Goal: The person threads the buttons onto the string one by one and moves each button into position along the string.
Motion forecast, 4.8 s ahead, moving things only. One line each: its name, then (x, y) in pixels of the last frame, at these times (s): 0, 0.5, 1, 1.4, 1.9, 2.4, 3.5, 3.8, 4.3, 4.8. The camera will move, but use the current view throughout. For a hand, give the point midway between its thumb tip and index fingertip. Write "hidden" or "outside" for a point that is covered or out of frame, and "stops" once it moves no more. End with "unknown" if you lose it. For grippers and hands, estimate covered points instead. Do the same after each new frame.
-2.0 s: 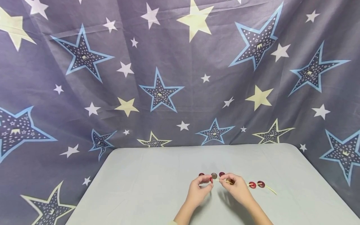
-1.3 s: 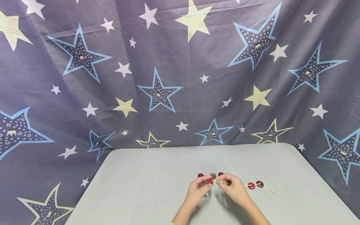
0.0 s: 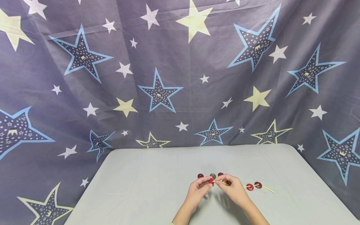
right hand: (212, 180) (211, 181) (211, 182) (211, 182) (211, 182) (211, 183) (209, 186) stops

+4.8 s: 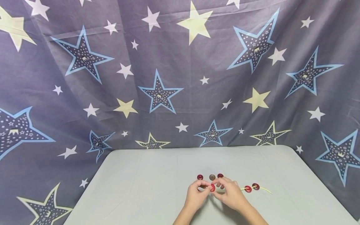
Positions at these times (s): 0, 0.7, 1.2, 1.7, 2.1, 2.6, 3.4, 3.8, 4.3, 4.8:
bright red button: (213, 187) (216, 188) (220, 187) (224, 187) (226, 188) (229, 189) (233, 188) (236, 188) (239, 188) (242, 188)
yellow string with threaded buttons: (241, 189) (238, 189) (236, 189) (234, 189) (233, 189) (233, 189) (230, 188) (232, 188) (235, 187) (237, 188)
right hand: (208, 188) (213, 189) (216, 188) (220, 189) (222, 188) (225, 188) (230, 189) (233, 189) (236, 189) (238, 189)

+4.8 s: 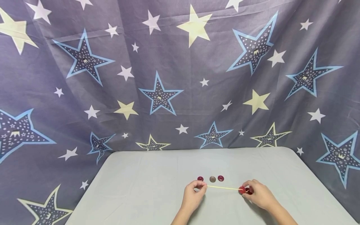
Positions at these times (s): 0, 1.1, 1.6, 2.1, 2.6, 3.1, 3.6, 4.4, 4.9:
yellow string with threaded buttons: (237, 189) (238, 190) (237, 190) (236, 190) (235, 190) (231, 191) (226, 191) (236, 191) (240, 191)
right hand: (239, 191) (240, 191) (240, 191) (238, 187) (233, 186) (228, 185) (221, 185) (211, 187) (207, 188)

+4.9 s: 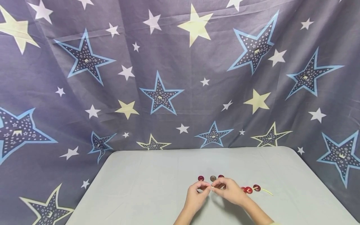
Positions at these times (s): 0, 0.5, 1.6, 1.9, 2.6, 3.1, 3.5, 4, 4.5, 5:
left hand: (207, 186) (207, 186) (201, 184) (197, 181) (198, 179) (198, 178) stops

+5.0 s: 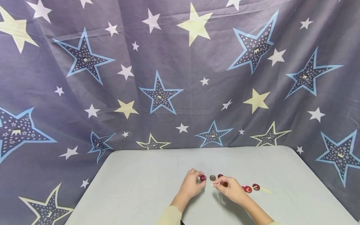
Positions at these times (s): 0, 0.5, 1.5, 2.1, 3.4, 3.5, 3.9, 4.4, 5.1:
dark red button: (202, 178) (202, 178) (206, 180) (205, 181) (208, 183) stops
left hand: (200, 177) (200, 178) (203, 180) (203, 181) (205, 182) stops

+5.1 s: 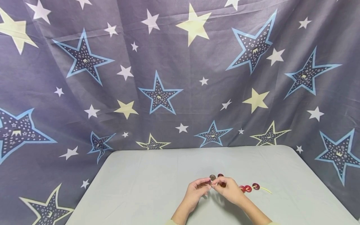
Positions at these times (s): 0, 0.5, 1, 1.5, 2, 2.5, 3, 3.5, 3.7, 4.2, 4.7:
dark red button: (210, 182) (210, 183) (210, 183) (211, 184) (211, 183) (210, 185) (210, 185) (213, 186) (214, 186) (217, 187) (220, 187)
right hand: (208, 185) (208, 184) (209, 184) (209, 184) (207, 186) (206, 185) (207, 185) (209, 186) (210, 186) (213, 187) (216, 187)

